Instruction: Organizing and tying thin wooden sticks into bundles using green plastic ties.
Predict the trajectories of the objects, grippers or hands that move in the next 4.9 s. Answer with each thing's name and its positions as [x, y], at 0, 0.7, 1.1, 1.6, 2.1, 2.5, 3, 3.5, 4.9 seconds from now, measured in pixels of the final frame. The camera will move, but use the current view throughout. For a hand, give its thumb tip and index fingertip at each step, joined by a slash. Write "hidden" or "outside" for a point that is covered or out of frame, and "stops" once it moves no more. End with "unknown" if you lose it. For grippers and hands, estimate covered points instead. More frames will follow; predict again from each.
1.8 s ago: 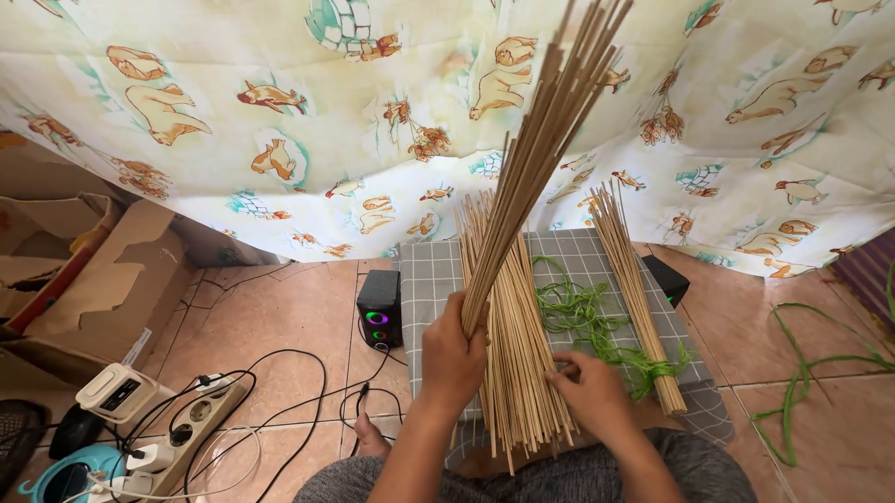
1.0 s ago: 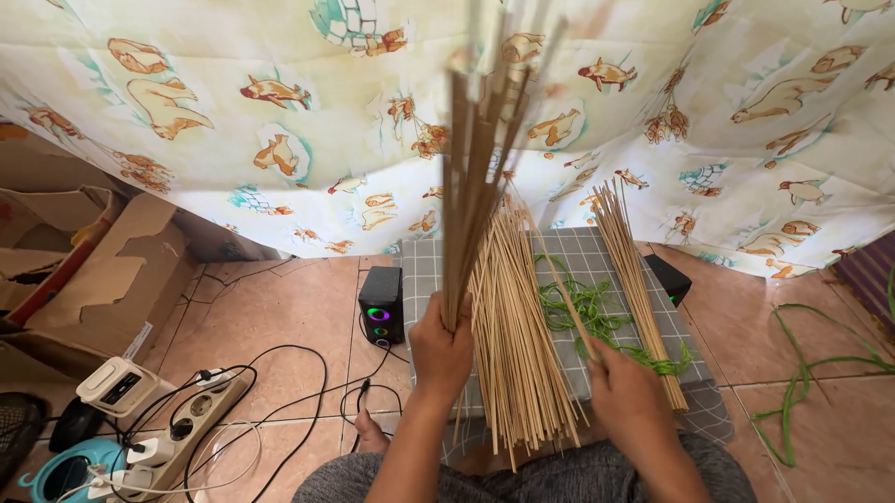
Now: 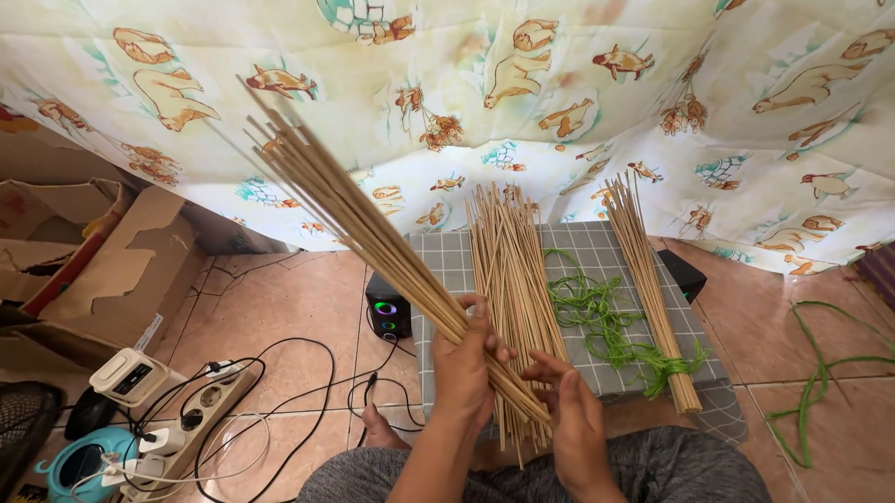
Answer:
bundle of thin wooden sticks: [399, 265] [403, 234] [419, 230] [405, 203] [431, 200] [378, 221] [435, 280] [351, 264] [440, 221]
thin wooden stick: hidden hidden hidden hidden [550, 324] [564, 281] [508, 342] hidden hidden
left hand: [482, 311]/[481, 300] [489, 317]/[496, 328] [504, 319]/[502, 283] [477, 297]/[477, 292] [479, 301]/[481, 293] [465, 298]/[473, 295] [491, 322]/[504, 302] [463, 315]/[469, 298] [473, 309]/[477, 298]
right hand: [569, 373]/[528, 357] [502, 419]/[507, 354] [503, 415]/[497, 369] [567, 378]/[581, 360] [566, 386]/[570, 359] [602, 387]/[601, 357] [548, 420]/[542, 388] [529, 411]/[516, 378] [641, 394]/[643, 365]

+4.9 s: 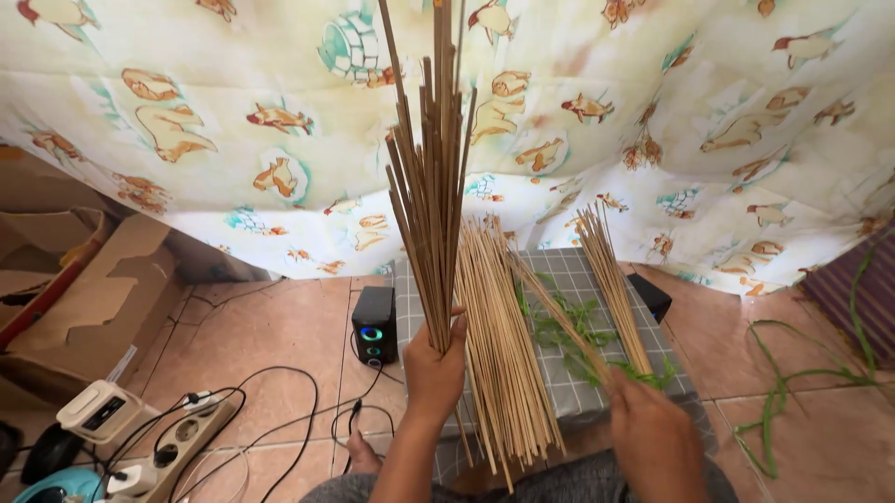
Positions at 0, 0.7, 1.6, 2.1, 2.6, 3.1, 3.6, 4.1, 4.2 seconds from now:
bundle of thin wooden sticks: [431, 238] [434, 269] [348, 215] [417, 222] [413, 287] [363, 254] [412, 227] [409, 234] [401, 231]
small bunch of thin wooden sticks: [565, 321] [592, 328] hidden hidden hidden hidden hidden hidden hidden
left hand: [463, 319]/[466, 310] [486, 323]/[504, 333] [448, 310]/[453, 295] [455, 313]/[457, 299] [471, 327]/[487, 314] [475, 329]/[477, 305] [459, 316]/[462, 303] stops
right hand: [618, 396]/[619, 370] [669, 440]/[657, 408] [576, 401]/[589, 378] [630, 432]/[625, 410] [548, 427]/[531, 407] [550, 385]/[534, 368] [561, 412]/[561, 392] [566, 418]/[565, 389] [572, 415]/[570, 388]

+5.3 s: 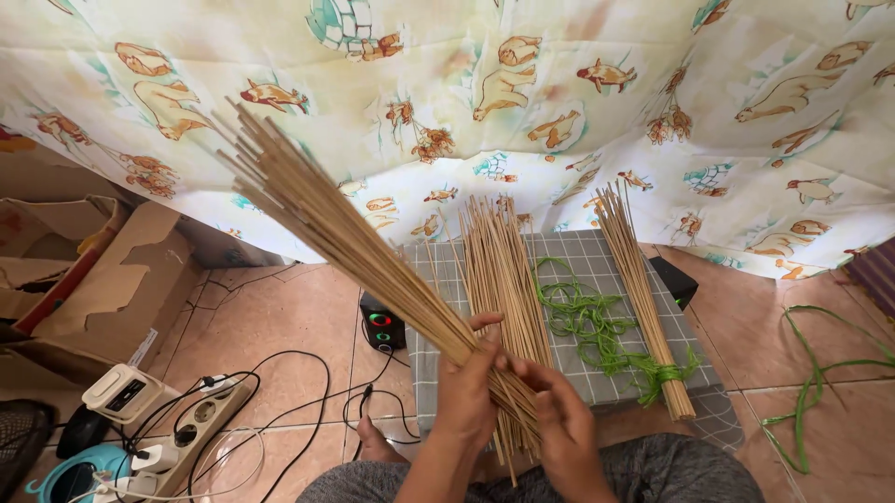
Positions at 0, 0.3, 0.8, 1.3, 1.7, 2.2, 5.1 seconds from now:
bundle of thin wooden sticks: [392, 279] [417, 260] [447, 264] [452, 265] [412, 335] [350, 363] [525, 336]
left hand: [495, 332]/[498, 314] [516, 342]/[521, 326] [546, 370]/[550, 339] [571, 377]/[580, 354] [602, 464]/[607, 367] [490, 364]/[487, 364] [546, 378]/[524, 376]
right hand: [540, 394]/[521, 367] [512, 439]/[508, 418] [511, 471]/[515, 454] [519, 481]/[521, 455] [564, 463]/[574, 446] [615, 344]/[623, 330] [570, 441]/[548, 397]

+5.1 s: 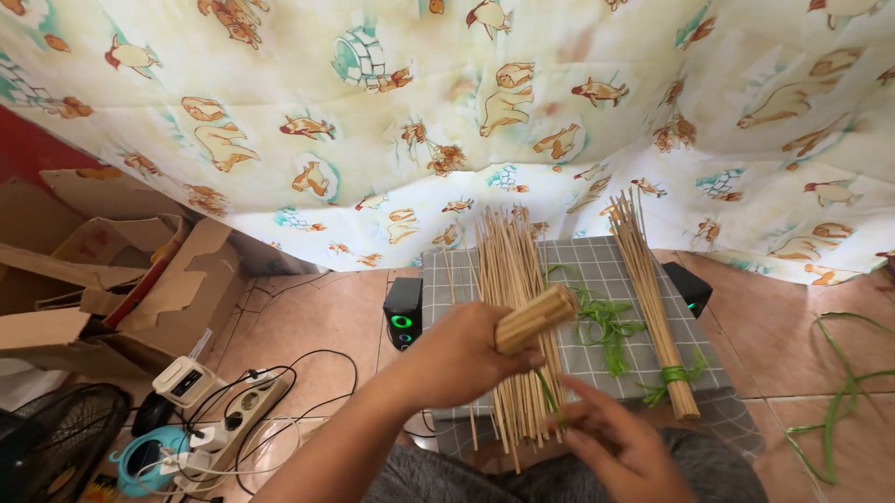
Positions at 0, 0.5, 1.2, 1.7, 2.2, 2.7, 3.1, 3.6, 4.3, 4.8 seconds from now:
bundle of thin wooden sticks: [515, 328] [495, 308] [555, 386] [341, 372] [343, 379] [345, 413] [387, 433] [381, 452] [348, 421] [364, 430]
green plastic tie: [550, 395] [593, 419] [554, 348] [559, 394] [546, 395] [547, 408] [567, 422] [569, 420] [554, 433] [570, 470]
left hand: [530, 364]/[514, 363] [503, 343]/[490, 306] [571, 426]/[576, 389] [514, 400]/[505, 399] [509, 400]/[499, 402] [512, 417]/[506, 417] [528, 449]/[517, 438] [538, 441]/[527, 430] [522, 438]/[511, 438] [533, 459]/[521, 457]
right hand: [568, 432]/[550, 392] [588, 384]/[582, 362] [566, 411]/[567, 374] [608, 475]/[590, 457] [593, 474]/[579, 459] [582, 492]/[567, 478] [566, 478]/[547, 466] [562, 460]/[544, 451] [582, 449]/[580, 456] [592, 431]/[594, 434]

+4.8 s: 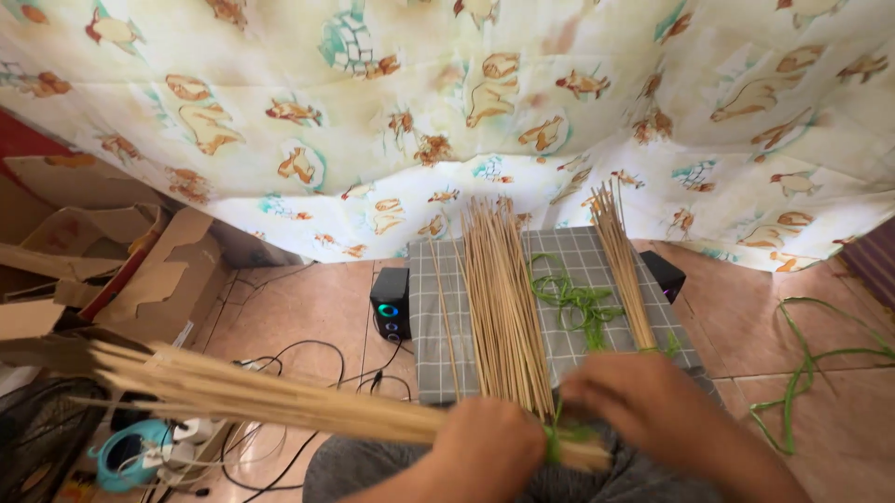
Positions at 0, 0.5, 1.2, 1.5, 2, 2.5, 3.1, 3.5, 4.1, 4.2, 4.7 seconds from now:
bundle of thin wooden sticks: [350, 414] [336, 402] [506, 441] [530, 429] [519, 401] [526, 405] [517, 412] stops
green plastic tie: [552, 442] [544, 449] [545, 378] [556, 359] [541, 342] [547, 343] [542, 340] [541, 342] [551, 354] [549, 358] [544, 358]
left hand: [516, 434]/[505, 433] [505, 435]/[495, 434] [530, 355]/[557, 373] [563, 365]/[567, 348] [532, 319]/[544, 333] [533, 314]/[537, 322] [536, 321]/[535, 316] [545, 337]/[542, 327] [549, 326]/[543, 321] [544, 334]/[535, 334] [527, 338]/[534, 340]
right hand: [573, 404]/[575, 407] [550, 424]/[556, 428] [566, 396]/[551, 403] [576, 378]/[566, 378] [561, 345]/[557, 349] [563, 345]/[557, 353] [560, 350]/[550, 331] [540, 354]/[535, 326] [547, 364]/[538, 336] [548, 368]/[536, 339] [537, 367]/[528, 347]

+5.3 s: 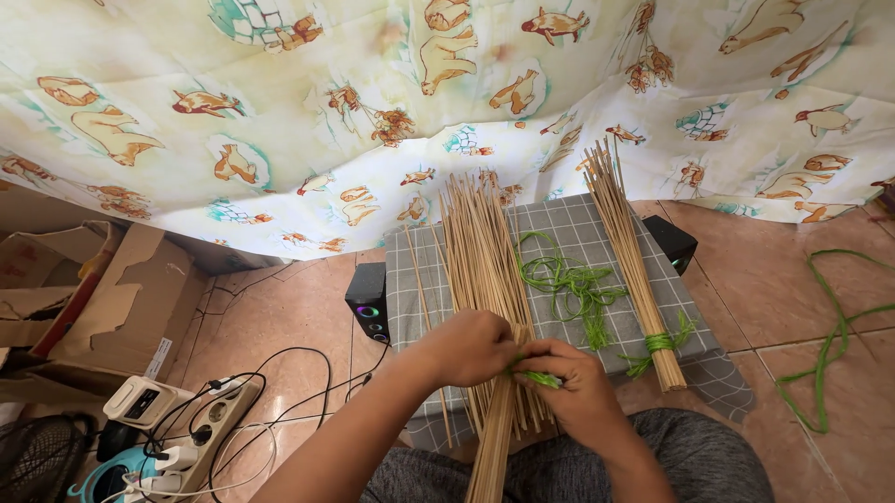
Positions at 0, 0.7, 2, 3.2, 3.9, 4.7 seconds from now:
green plastic tie: [531, 374] [522, 353] [523, 367] [515, 372] [525, 371] [530, 363]
left hand: [518, 348]/[494, 368] [509, 335]/[514, 345] [505, 364]/[507, 366] [509, 345]/[512, 364] [518, 351]/[524, 367] [521, 367]/[526, 357]
right hand: [520, 384]/[510, 367] [516, 377]/[511, 361] [536, 376]/[526, 357] [522, 379]/[514, 371] [532, 364]/[530, 365] [537, 343]/[539, 355]

